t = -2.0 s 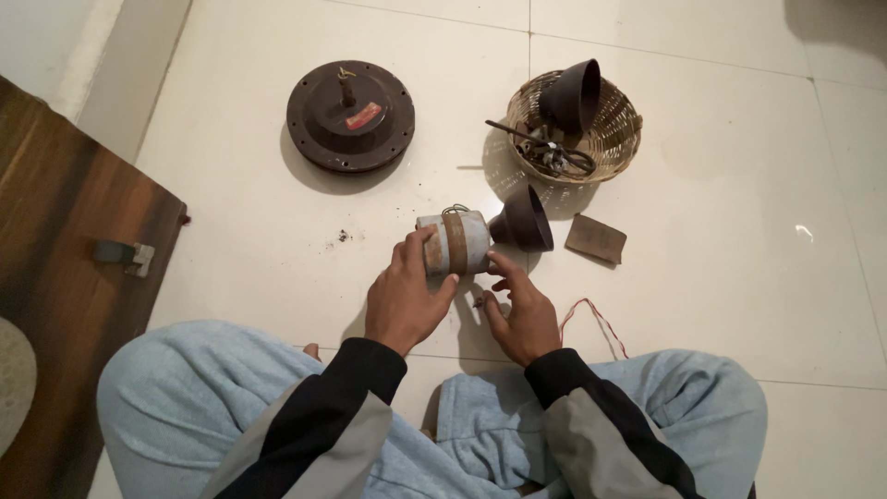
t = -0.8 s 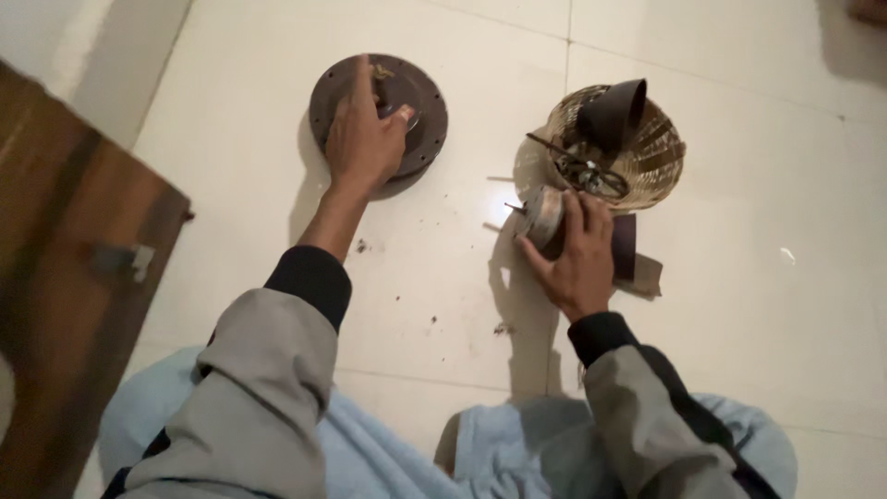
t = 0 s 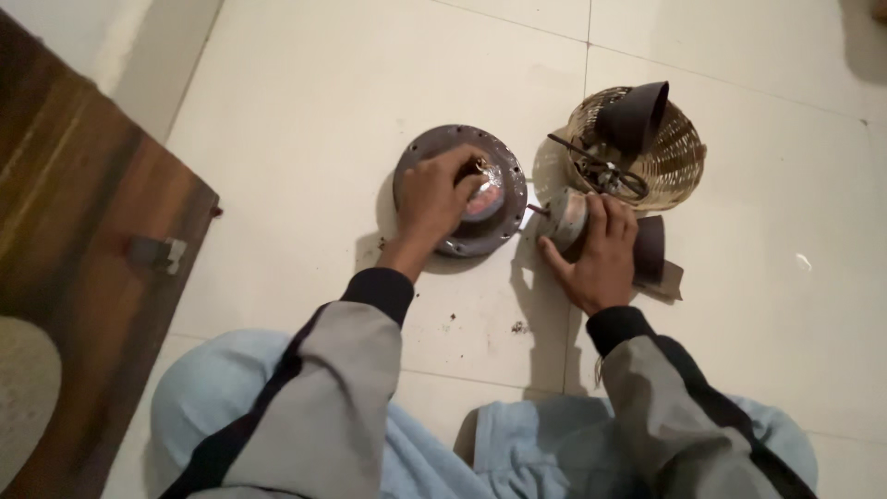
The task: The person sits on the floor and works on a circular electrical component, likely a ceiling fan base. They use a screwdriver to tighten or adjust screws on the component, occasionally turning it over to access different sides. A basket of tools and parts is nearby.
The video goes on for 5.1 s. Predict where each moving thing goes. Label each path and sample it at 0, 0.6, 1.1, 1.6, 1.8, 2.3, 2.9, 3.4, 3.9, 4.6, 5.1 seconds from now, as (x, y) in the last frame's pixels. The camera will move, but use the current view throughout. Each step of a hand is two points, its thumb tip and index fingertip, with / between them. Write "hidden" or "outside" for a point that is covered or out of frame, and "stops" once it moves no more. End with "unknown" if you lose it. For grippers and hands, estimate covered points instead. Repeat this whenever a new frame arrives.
round brown ceiling fan motor housing: (460, 190) (483, 287) (502, 308) (502, 308) (497, 308) (502, 309) (505, 298) (506, 310) (489, 306) stops
small grey cylindrical motor with rusty band: (585, 223) (598, 221) (601, 243) (588, 244) stops
left hand: (482, 175)/(480, 152) (499, 262)/(494, 246) (518, 287)/(530, 255) (500, 284)/(514, 257) (501, 279)/(512, 257) (512, 286)/(520, 261) (485, 288)/(440, 220) (507, 287)/(442, 238) (438, 244)/(423, 260) (431, 235)/(415, 269) (433, 233)/(417, 264)
right hand: (544, 241)/(591, 193) (571, 255)/(608, 193) (598, 281)/(608, 223) (501, 286)/(523, 267) (507, 277)/(522, 266) (537, 280)/(536, 273) (548, 301)/(566, 276) (526, 291)/(546, 281) (539, 275)/(527, 288) (541, 273)/(535, 298) (536, 271)/(538, 303)

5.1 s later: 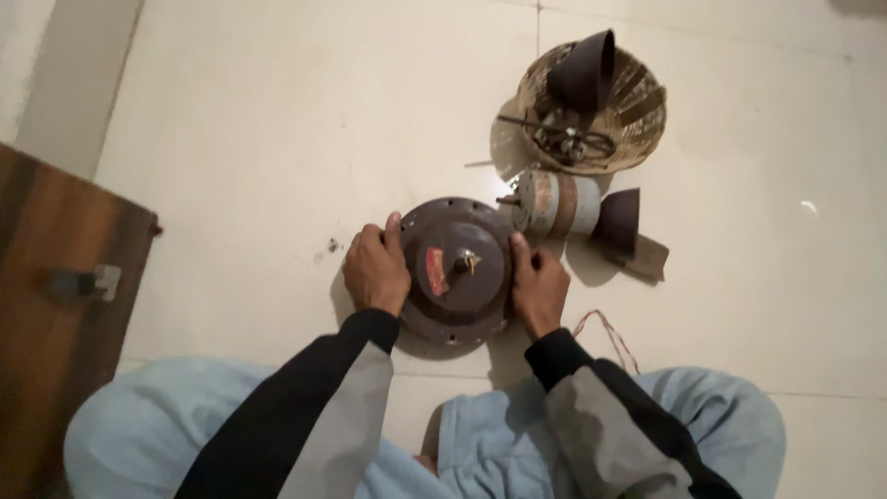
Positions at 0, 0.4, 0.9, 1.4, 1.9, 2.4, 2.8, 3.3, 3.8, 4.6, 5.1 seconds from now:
left hand: (396, 207)/(388, 242) (395, 205)/(387, 235) (389, 211)/(386, 250) (375, 222)/(387, 249) (400, 196)/(401, 226) (405, 193)/(410, 229) (400, 192)/(404, 226) (382, 207)/(391, 236) (406, 179)/(403, 216) (407, 217)/(393, 244) (376, 222)/(384, 249)
right hand: (516, 236)/(525, 269) (517, 236)/(525, 266) (515, 230)/(520, 261) (520, 231)/(520, 262) (514, 220)/(525, 253) (515, 215)/(519, 237) (518, 214)/(519, 236) (533, 224)/(529, 255) (504, 196)/(502, 217) (508, 209)/(510, 226) (516, 210)/(519, 238)

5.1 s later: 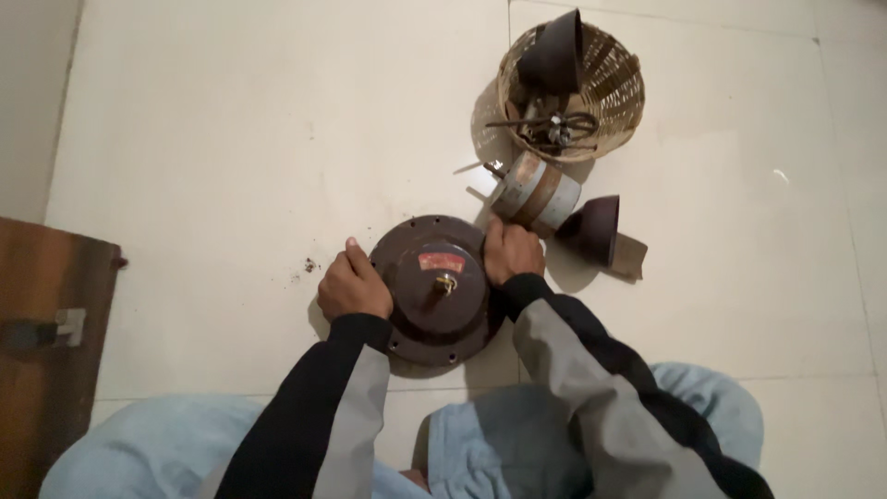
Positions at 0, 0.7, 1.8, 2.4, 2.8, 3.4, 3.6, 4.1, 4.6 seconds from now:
left hand: (354, 239)/(364, 263) (356, 242)/(361, 268) (373, 228)/(374, 259) (382, 224)/(375, 254) (384, 229)/(380, 229) (458, 256)/(382, 220) (460, 250)/(381, 222) (447, 234)/(392, 226) (448, 227)/(411, 217)
right hand: (494, 217)/(499, 242) (500, 226)/(500, 240) (449, 287)/(442, 251) (442, 282)/(440, 250) (435, 276)/(443, 250) (488, 262)/(504, 228) (505, 230)/(486, 237) (459, 225)/(502, 231) (468, 237)/(506, 237)

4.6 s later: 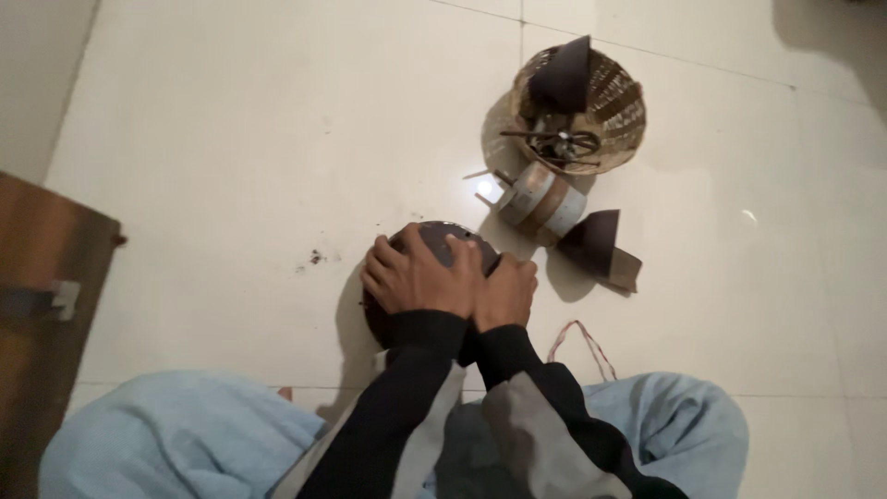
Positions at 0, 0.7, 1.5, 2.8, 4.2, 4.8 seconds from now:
dark metal rod with looped handle: (553, 137) (537, 182) (512, 249) (501, 256) (495, 223) (491, 228)
left hand: (452, 237)/(415, 225) (461, 274)/(438, 242) (467, 341)/(426, 241) (466, 340)/(416, 242) (471, 321)/(409, 223) (469, 318)/(411, 225)
right hand: (466, 250)/(502, 253) (521, 128)/(519, 122) (550, 185)/(534, 236) (516, 196)/(506, 254) (492, 171)/(496, 222) (491, 178)/(487, 229)

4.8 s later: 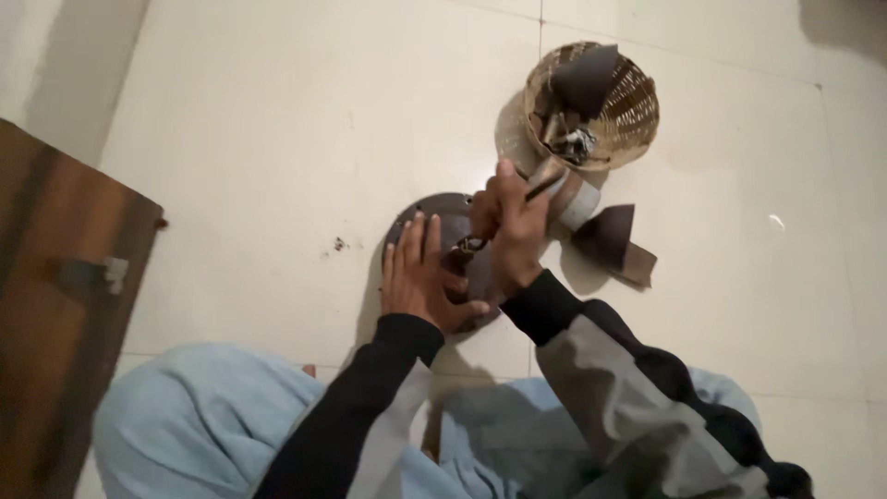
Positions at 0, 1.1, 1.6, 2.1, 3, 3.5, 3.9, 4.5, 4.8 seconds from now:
dark metal rod with looped handle: (510, 212) (508, 200) (564, 240) (536, 259) stops
left hand: (486, 309)/(431, 217) (480, 316)/(422, 213) (467, 282)/(461, 231) (459, 261)/(466, 242) (474, 248)/(468, 223) (454, 248)/(446, 225) (463, 253)/(463, 230) (468, 258)/(462, 242) (471, 261)/(469, 239)
right hand: (511, 167)/(506, 218) (503, 158)/(506, 211) (553, 191)/(544, 209) (496, 245)/(506, 222) (521, 226)/(503, 241) (497, 267)/(499, 263) (492, 252)/(505, 245) (463, 267)/(498, 223) (454, 267)/(463, 211)

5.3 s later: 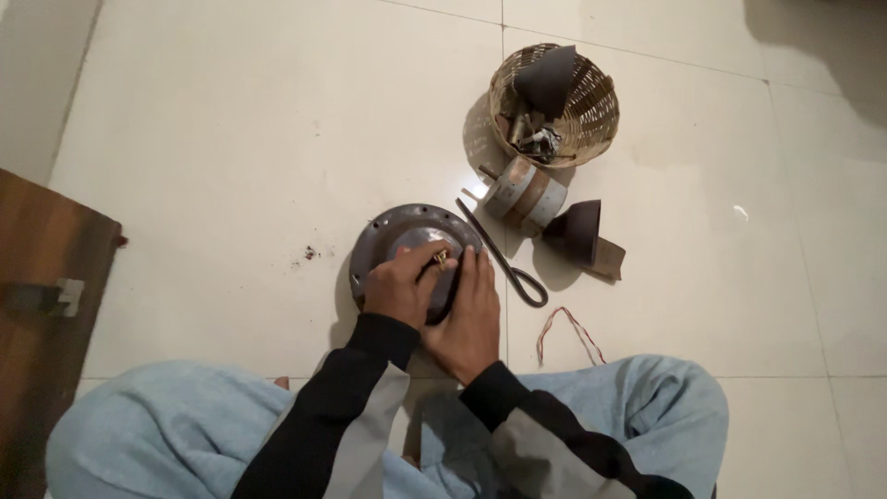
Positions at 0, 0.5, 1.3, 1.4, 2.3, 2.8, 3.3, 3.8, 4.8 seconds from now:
left hand: (449, 262)/(445, 244) (417, 247)/(350, 230) (456, 261)/(378, 226) (456, 261)/(377, 227) (450, 251)/(387, 231) (468, 261)/(395, 226) (446, 272)/(437, 253) (439, 276)/(391, 217) (439, 263)/(388, 229)
right hand: (419, 307)/(470, 245) (463, 264)/(467, 256) (450, 261)/(471, 253) (449, 261)/(479, 252) (452, 253)/(485, 237) (519, 206)/(546, 162) (509, 222)/(543, 170) (494, 252)/(501, 237) (478, 262)/(474, 275)

